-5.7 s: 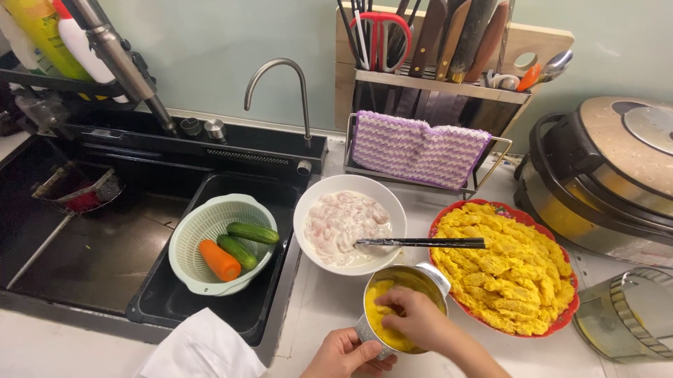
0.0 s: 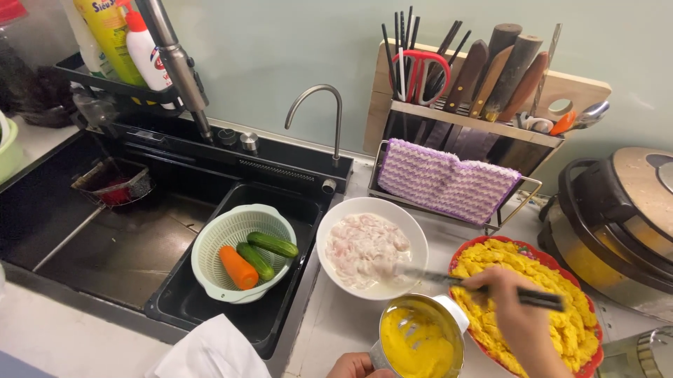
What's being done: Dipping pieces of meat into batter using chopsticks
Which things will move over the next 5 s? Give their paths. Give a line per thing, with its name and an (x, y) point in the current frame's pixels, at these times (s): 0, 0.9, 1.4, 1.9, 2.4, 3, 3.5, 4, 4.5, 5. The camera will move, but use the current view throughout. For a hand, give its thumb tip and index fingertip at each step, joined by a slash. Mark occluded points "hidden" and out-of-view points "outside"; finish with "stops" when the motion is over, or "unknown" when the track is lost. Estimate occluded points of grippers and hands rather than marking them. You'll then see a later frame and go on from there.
pair of black chopsticks: (482, 287) (481, 284) (550, 322) (550, 370) (450, 288) (439, 283) stops
battered piece of meat: hidden (378, 269) (412, 282) (425, 336) (427, 333) (427, 333) hidden hidden hidden hidden
right hand: (489, 272)/(469, 284) (516, 263)/(484, 282) (608, 296)/(553, 319) (567, 348)/(544, 365) (463, 272)/(444, 284) (394, 355)/(390, 354) (423, 355)/(418, 331) (415, 367)/(408, 323) (405, 358)/(404, 315) (401, 363)/(391, 342)

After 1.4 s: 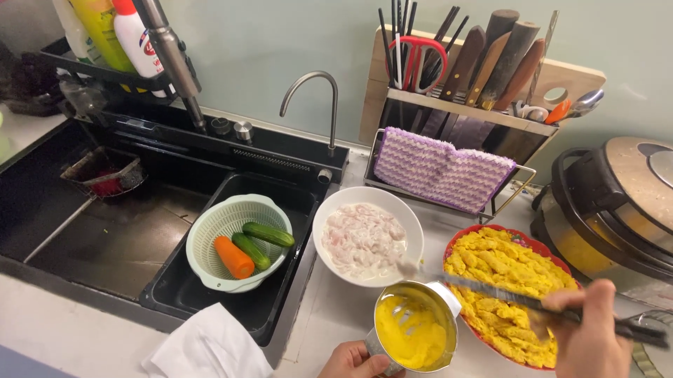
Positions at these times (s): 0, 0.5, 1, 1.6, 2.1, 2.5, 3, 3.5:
pair of black chopsticks: (542, 306) (541, 352) (445, 275) (434, 270) stops
battered piece of meat: (408, 269) (421, 321) (422, 318) (422, 318) hidden hidden hidden hidden
right hand: (598, 279)/(545, 302) (558, 330)/(536, 346) (458, 257)/(440, 270) (390, 339)/(385, 339) (417, 340)/(413, 317) (410, 351)/(403, 309) (400, 343)/(400, 302) (397, 348)/(387, 328)

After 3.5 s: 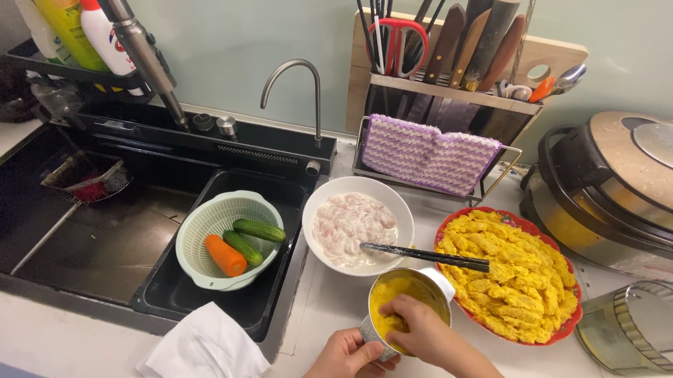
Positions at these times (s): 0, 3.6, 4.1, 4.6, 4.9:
pair of black chopsticks: (426, 255) (458, 251) (432, 261) (462, 257) (452, 260)
right hand: (392, 335)/(382, 316) (461, 233)/(451, 241) (463, 245)/(442, 257) (490, 238)/(462, 253) (483, 239)/(457, 255)

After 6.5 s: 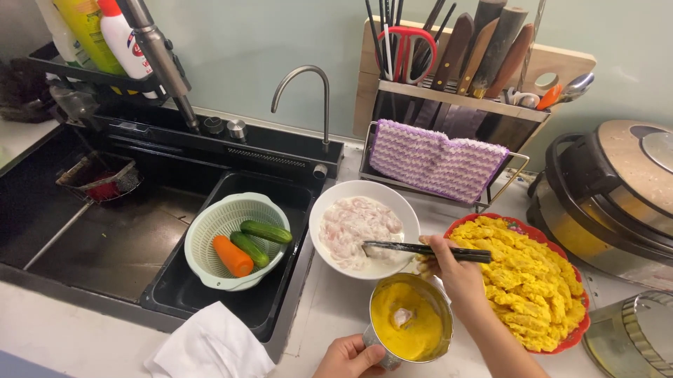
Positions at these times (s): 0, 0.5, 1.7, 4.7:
right hand: (433, 237)/(421, 242) (406, 325)/(399, 331) (398, 334)/(394, 297) (463, 280)/(473, 252)

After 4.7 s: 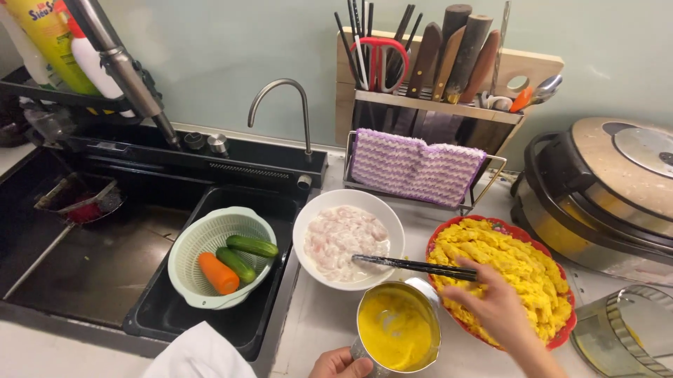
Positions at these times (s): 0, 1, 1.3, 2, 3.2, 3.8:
pair of black chopsticks: (415, 266) (411, 268) (425, 249) (417, 271) (423, 262) (485, 271)
right hand: (445, 287)/(455, 258) (409, 248)/(396, 258) (426, 234)/(412, 241) (425, 255)/(405, 266) (464, 246)/(437, 260) (547, 260)/(508, 270)

